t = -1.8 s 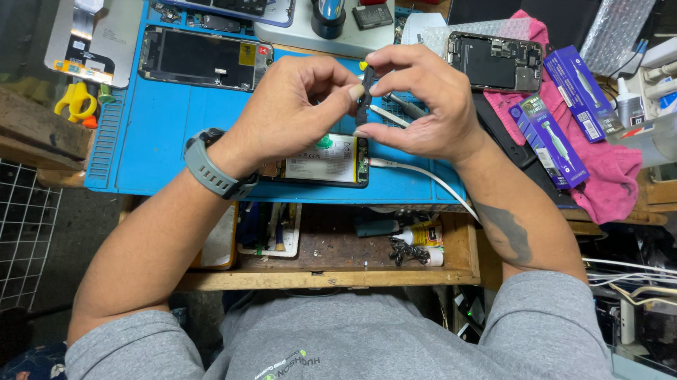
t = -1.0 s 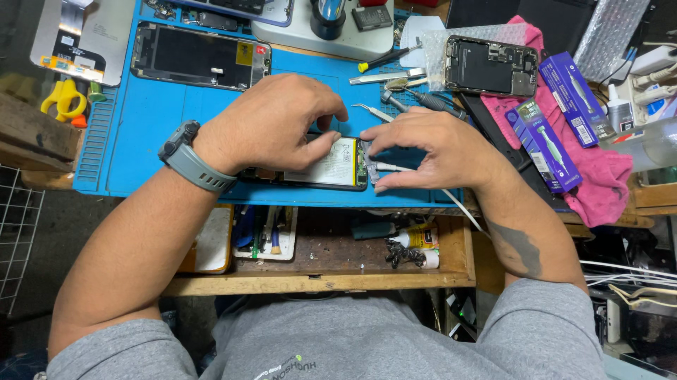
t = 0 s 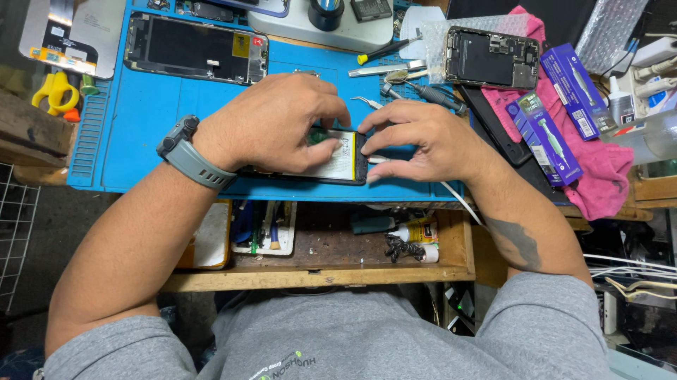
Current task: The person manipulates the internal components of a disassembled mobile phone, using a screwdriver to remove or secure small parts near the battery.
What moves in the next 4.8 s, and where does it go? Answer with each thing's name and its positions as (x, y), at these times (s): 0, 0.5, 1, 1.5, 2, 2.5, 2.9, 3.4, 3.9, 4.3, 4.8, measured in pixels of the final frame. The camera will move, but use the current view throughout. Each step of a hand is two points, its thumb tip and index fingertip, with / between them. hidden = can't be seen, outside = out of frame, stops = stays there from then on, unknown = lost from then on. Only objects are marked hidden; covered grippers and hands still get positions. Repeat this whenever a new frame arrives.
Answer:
left hand: (330, 144)/(338, 126) (336, 192)/(356, 150) (330, 198)/(356, 166) (332, 165)/(354, 154) (329, 168)/(357, 161) (334, 146)/(345, 129) (327, 166)/(352, 162) (331, 172)/(348, 168) (331, 174)/(350, 167) stops
right hand: (372, 182)/(369, 153) (376, 166)/(371, 154) (382, 145)/(372, 130) (374, 175)/(368, 136) (371, 178)/(373, 138) (373, 172)/(372, 139) (378, 169)/(371, 142) (385, 160)/(372, 140) (385, 181)/(375, 179) stops

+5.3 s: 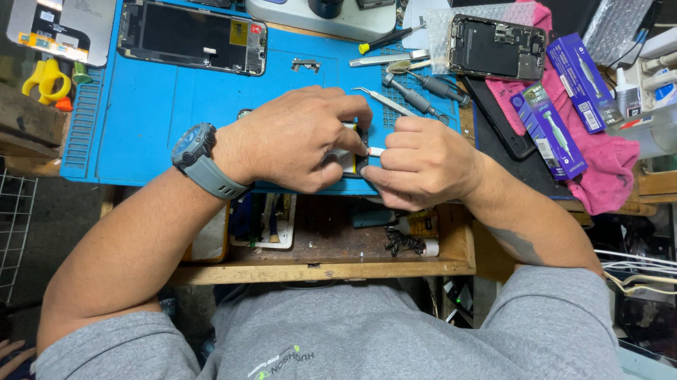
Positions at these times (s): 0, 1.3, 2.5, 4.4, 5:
small black plastic speaker cover: (361, 159) (366, 145) hidden (370, 144) (370, 144)
black screwdriver with yellow cap: (387, 40) (387, 40) (387, 40) outside outside
left hand: (335, 165)/(357, 156) (360, 217)/(359, 149) (363, 201)/(364, 160) unknown
right hand: (379, 182)/(368, 171) (387, 141)/(373, 129) (452, 44)/(453, 44) (416, 9)/outside (417, 8)/outside

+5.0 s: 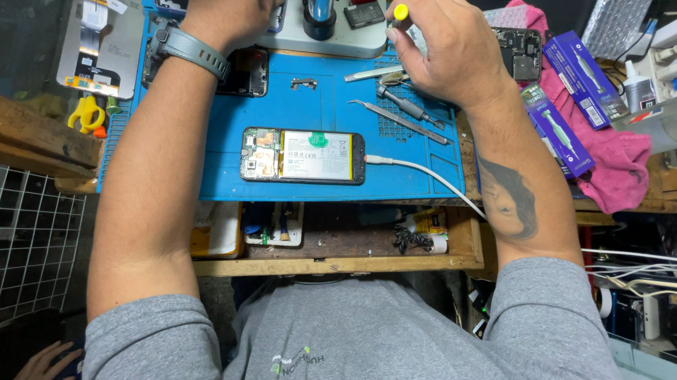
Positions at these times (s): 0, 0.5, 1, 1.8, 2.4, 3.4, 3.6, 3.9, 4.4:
black screwdriver with yellow cap: (398, 20) (402, 12) (409, 45) (379, 93) (372, 106) (367, 110) stops
right hand: (397, 29)/(398, 21) (393, 26)/(398, 11) (394, 57)/outside (366, 110)/(400, 58) (363, 124)/(374, 84) (361, 129)/(356, 99) stops

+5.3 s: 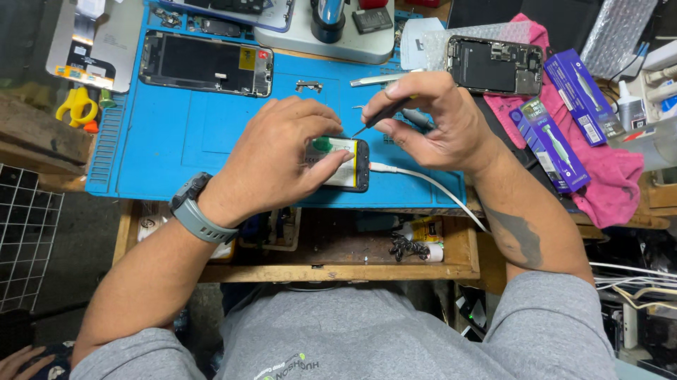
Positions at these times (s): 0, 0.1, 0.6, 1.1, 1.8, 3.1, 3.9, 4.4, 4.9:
black screwdriver with yellow cap: (383, 114) (382, 115) (382, 114) (389, 111) (388, 112) (386, 109) (376, 111) (375, 111) (409, 63)
blue phone back housing with black plate inside: (228, 8) (228, 8) (228, 8) (228, 8) (228, 8) (228, 8) (228, 8) (228, 8) outside
left hand: (346, 156)/(336, 133) (347, 155)/(338, 135) (345, 145)/(337, 142) (359, 183)/(340, 127) (357, 231)/(355, 176) (351, 209)/(365, 181) (353, 211)/(364, 182) (352, 208)/(362, 182) (260, 56)/(240, 39)
right hand: (379, 128)/(391, 93) (379, 130)/(396, 94) (378, 131)/(407, 93) (384, 115)/(398, 84) (376, 116)/(382, 89) (363, 129)/(376, 91) (365, 133)/(367, 100) (368, 131)/(365, 101) (406, 64)/(423, 45)

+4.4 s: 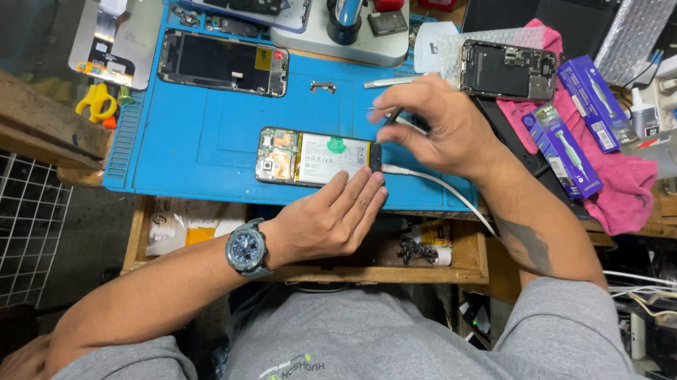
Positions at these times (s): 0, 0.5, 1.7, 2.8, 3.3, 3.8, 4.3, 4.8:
black screwdriver with yellow cap: (392, 116) (428, 70) (431, 73) (396, 69) (393, 69) (398, 111) (395, 121) (406, 128)
blue phone back housing with black plate inside: (246, 9) (283, 3) (289, 74) (310, 85) stops
left hand: (365, 211)/(376, 185) (282, 60)/(264, 43) (275, 100)/(266, 107) (332, 132)/(321, 117) (343, 145)/(335, 121) (353, 135)/(340, 112) (350, 136)/(339, 136) (370, 203)/(359, 160)
right hand: (385, 135)/(384, 106) (425, 71)/(443, 53) (422, 69)/(441, 42) (391, 69)/(397, 48) (389, 72)/(395, 49) (401, 117)/(419, 97) (398, 131)/(421, 105) (406, 126)/(413, 97)

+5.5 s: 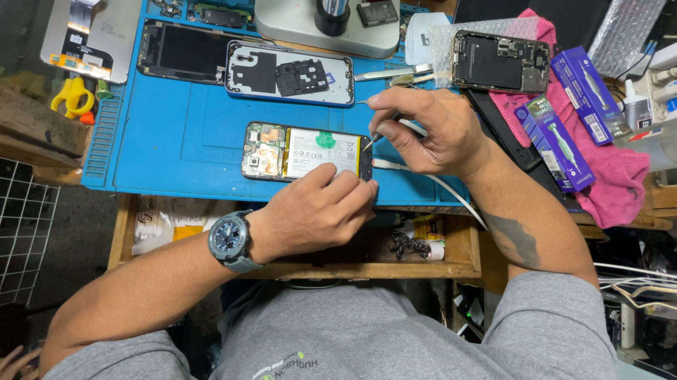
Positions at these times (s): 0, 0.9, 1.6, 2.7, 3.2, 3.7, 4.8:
black screwdriver with yellow cap: (385, 127) (383, 123) (382, 121) (384, 119) (386, 120) (383, 122) (385, 102)
left hand: (368, 209)/(367, 183) (363, 204)/(370, 177) (361, 207)/(372, 178) (361, 208)/(372, 179) (360, 210)/(371, 181) (359, 208)/(372, 179) (356, 168)/(344, 144)
right hand: (377, 122)/(378, 100) (377, 128)/(372, 96) (370, 141)/(374, 91) (371, 143)/(375, 95) (368, 144)/(373, 107) (372, 134)/(371, 111) (390, 107)/(411, 88)

